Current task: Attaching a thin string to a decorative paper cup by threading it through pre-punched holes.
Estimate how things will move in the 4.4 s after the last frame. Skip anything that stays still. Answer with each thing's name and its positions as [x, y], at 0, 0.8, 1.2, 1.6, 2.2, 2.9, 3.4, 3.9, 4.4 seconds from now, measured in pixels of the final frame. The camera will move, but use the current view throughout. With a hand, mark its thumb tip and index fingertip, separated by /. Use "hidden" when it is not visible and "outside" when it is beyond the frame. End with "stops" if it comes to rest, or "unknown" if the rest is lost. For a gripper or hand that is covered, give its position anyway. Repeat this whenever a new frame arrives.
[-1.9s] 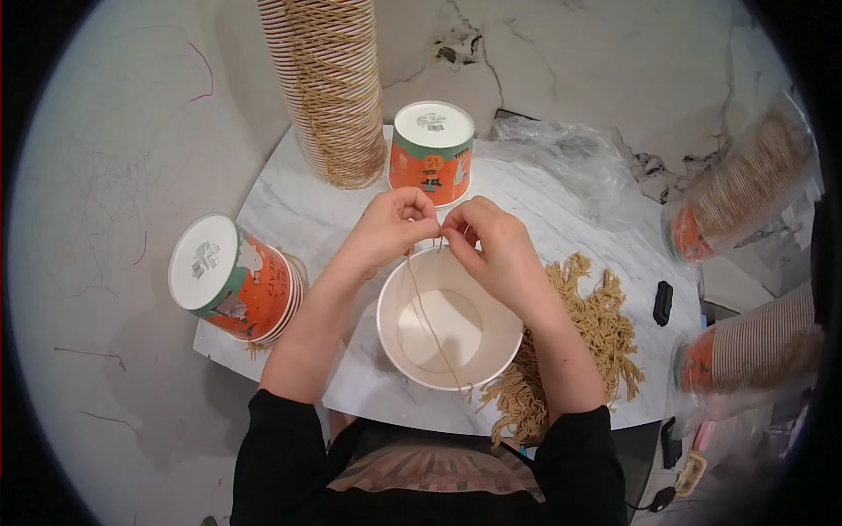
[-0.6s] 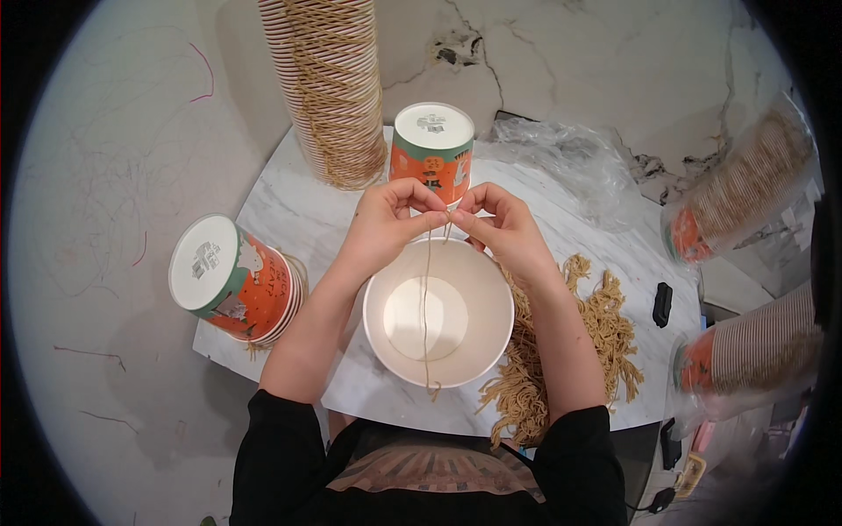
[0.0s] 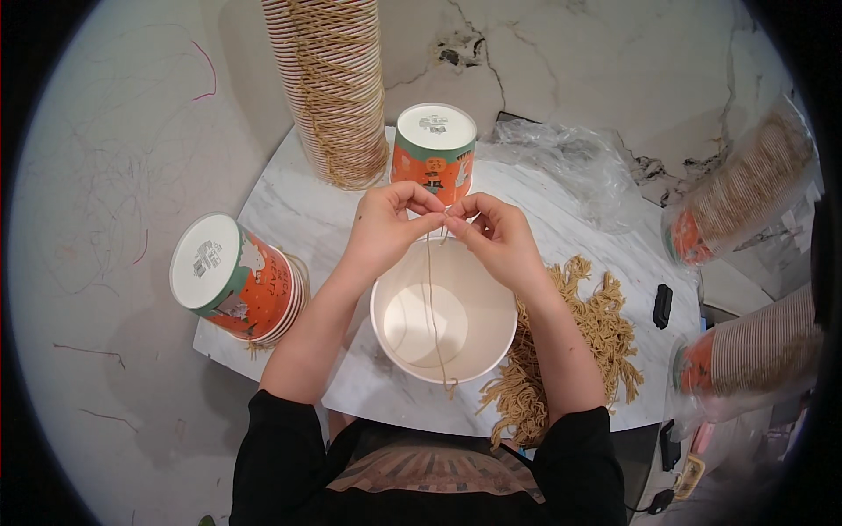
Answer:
orange and green paper cup: [443, 310] [430, 307] [431, 309] [429, 312] [430, 313] [428, 319] stops
thin tan string: [433, 309] [413, 308] [414, 310] [412, 312] [409, 314] [407, 316] [406, 317] [405, 318] [399, 317]
left hand: [441, 219]/[438, 211] [424, 231]/[426, 231] [437, 228]/[430, 229] [432, 228]/[431, 229] [422, 223]/[414, 227] [428, 237]/[421, 237] [422, 240]/[420, 242] [413, 237]/[420, 235] [413, 234]/[406, 246]
right hand: [451, 219]/[455, 219] [445, 224]/[445, 223] [445, 229]/[449, 221] [441, 242]/[449, 231] [447, 234]/[453, 234] [445, 243]/[451, 241] [453, 246]/[455, 246] [431, 244]/[437, 243] [433, 240]/[434, 237]

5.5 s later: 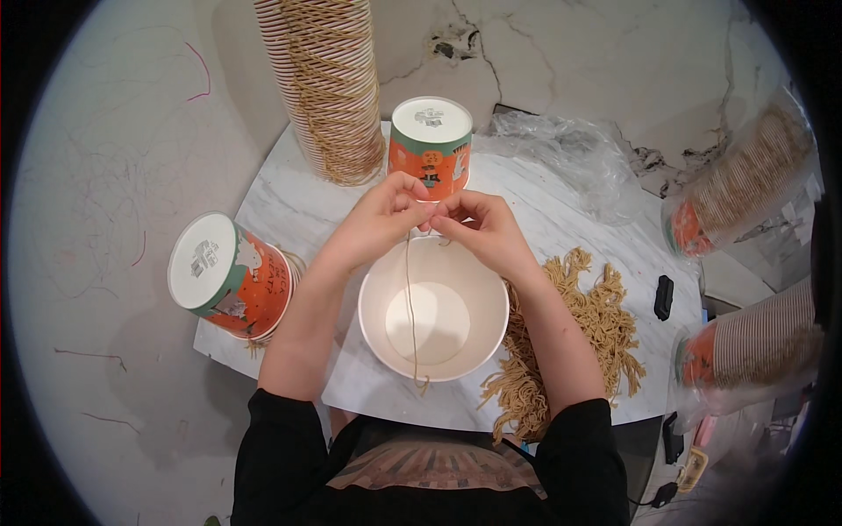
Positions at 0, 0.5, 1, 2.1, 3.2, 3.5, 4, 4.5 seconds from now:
orange and green paper cup: [434, 309] [434, 310] [437, 309] [436, 309] [442, 317] [445, 317] [444, 310] [457, 301]
left hand: [432, 205]/[428, 197] [436, 203]/[427, 196] [427, 195]/[411, 190] [418, 222]/[406, 228] [403, 244]/[390, 241] [401, 239]/[388, 235] [388, 239]/[379, 240] [410, 428]/[425, 389]
right hand: [436, 221]/[435, 220] [437, 220]/[431, 215] [441, 222]/[442, 223] [441, 217]/[438, 222] [450, 240]/[444, 243] [450, 237]/[443, 243] [447, 236]/[443, 237] [463, 187]/[453, 210]

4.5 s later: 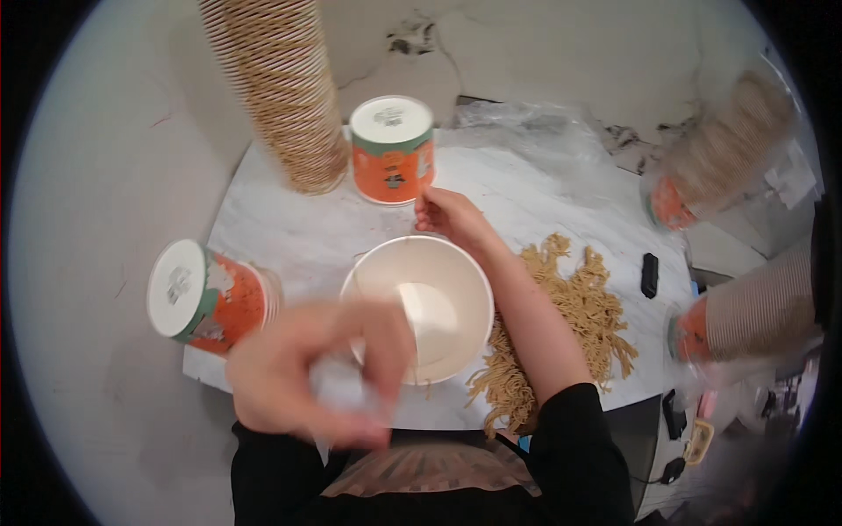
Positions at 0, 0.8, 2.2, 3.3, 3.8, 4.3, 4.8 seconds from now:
orange and green paper cup: [421, 305] [421, 305] [381, 244] [293, 214] [143, 276] [176, 300] [181, 296]
left hand: [376, 442]/[384, 403] outside [279, 308]/[282, 260] [316, 320]/[299, 272] [337, 325]/[288, 301] [322, 339]/[285, 321] [188, 366]/[180, 344]
right hand: [426, 184]/[419, 209] [437, 221]/[432, 224] [459, 193]/[415, 200] [318, 276]/[353, 166] [174, 336]/[190, 192] [207, 349]/[209, 237] [209, 349]/[222, 240]

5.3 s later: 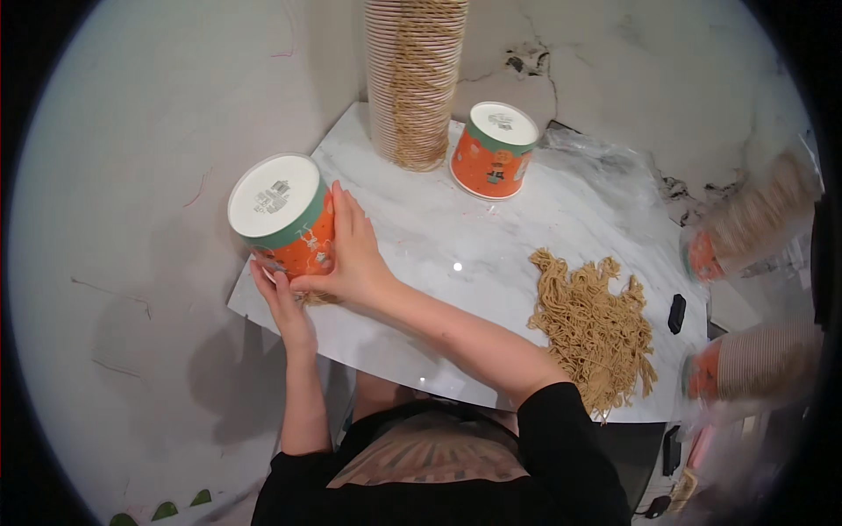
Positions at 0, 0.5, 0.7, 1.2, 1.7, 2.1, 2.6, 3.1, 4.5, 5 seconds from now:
orange and green paper cup: hidden hidden [434, 197] [446, 219] [467, 201] [452, 197] [458, 215] [462, 218] [482, 211] [486, 212]
orange and green paper cup: [493, 150] [490, 151] [481, 165] [497, 182] [584, 147] [567, 146] [541, 169] stops
left hand: [273, 274]/[258, 257] [353, 291]/[308, 263] [444, 265]/[427, 240] [462, 222]/[463, 217] [455, 232]/[444, 216] [450, 232]/[429, 209] [431, 225]/[425, 220] [437, 235]/[419, 213] [488, 280]/[493, 262] [483, 272]/[485, 264]
right hand: [301, 278]/[347, 186] [492, 180]/[502, 147] [496, 193]/[514, 177] [535, 189]/[549, 188] [612, 167]/[615, 170] [574, 181]/[585, 177] [569, 189]/[571, 176] [547, 264]/[543, 257] [503, 275]/[501, 265] [502, 275]/[500, 254]

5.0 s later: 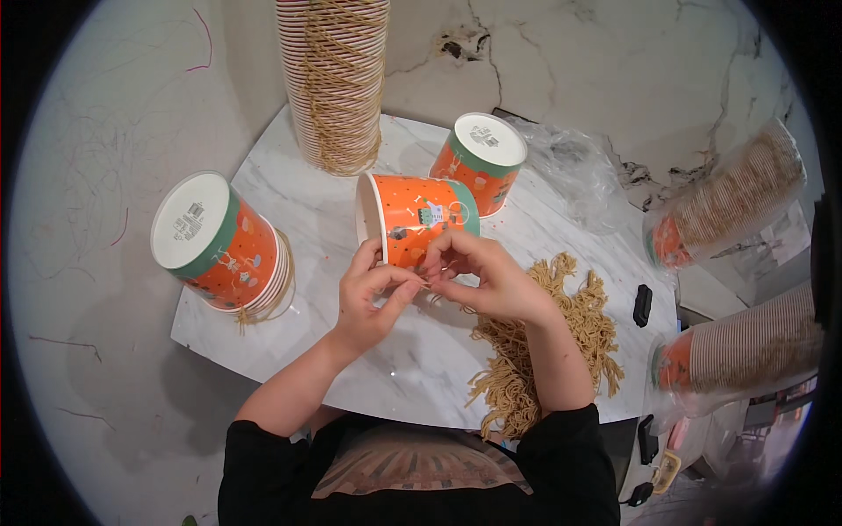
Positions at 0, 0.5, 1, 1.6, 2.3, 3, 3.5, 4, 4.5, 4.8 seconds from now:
orange and green paper cup: [416, 220] [417, 218] [362, 205] [372, 200] [393, 204] [400, 211] [403, 212] [400, 214] [398, 226] [398, 227]
thin tan string: [433, 297] [426, 286] [372, 250] [403, 327] [416, 331] [433, 318] [430, 321] stops
left hand: [416, 287]/[418, 279] [415, 287]/[416, 279] [335, 231]/[332, 237] [343, 228]/[342, 230] [361, 247]/[371, 248] [389, 260]/[386, 245] [382, 255]/[384, 258] [382, 262]/[382, 251] [373, 256]/[390, 237] [377, 258]/[396, 244]
right hand: [436, 291]/[432, 268] [429, 285]/[431, 261] [471, 326]/[472, 303] [571, 298]/[568, 286] [378, 255]/[374, 237] [406, 246]/[404, 245] [401, 264]/[398, 251] [410, 252]/[410, 241] [414, 253]/[416, 246] [415, 257]/[416, 250]

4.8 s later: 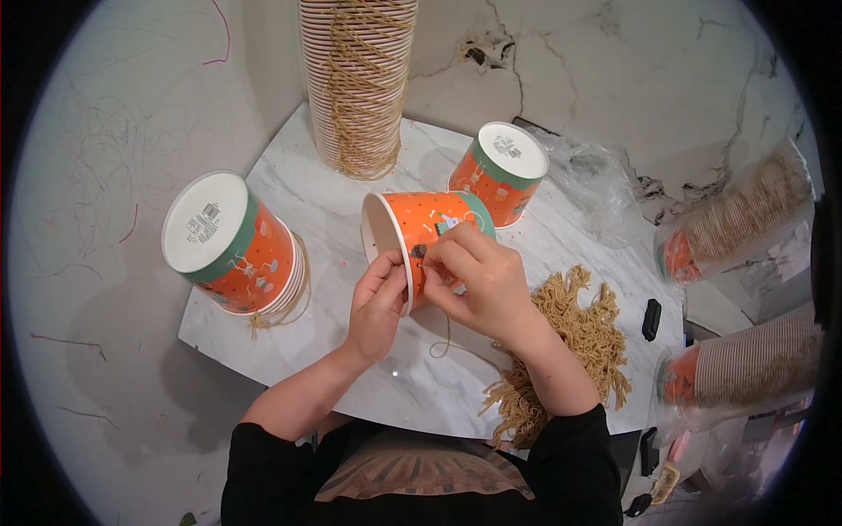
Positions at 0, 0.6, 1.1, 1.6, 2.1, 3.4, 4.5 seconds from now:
orange and green paper cup: [421, 237] [416, 239] [398, 266] [429, 329] [448, 364] [438, 383] [433, 385]
thin tan string: [447, 333] [448, 335] [443, 332] [483, 313] [447, 270] [418, 286] [418, 294]
left hand: [399, 267]/[419, 254] [407, 272]/[416, 266] [367, 279]/[371, 275] [416, 257]/[417, 254] [433, 252]/[437, 245] [420, 297]/[427, 289] [417, 295]/[401, 259]
right hand: [439, 268]/[440, 262] [434, 274]/[437, 268] [438, 263]/[437, 256] [454, 275]/[446, 269] [455, 253]/[445, 253] [440, 293]/[421, 279] [431, 277]/[427, 266]

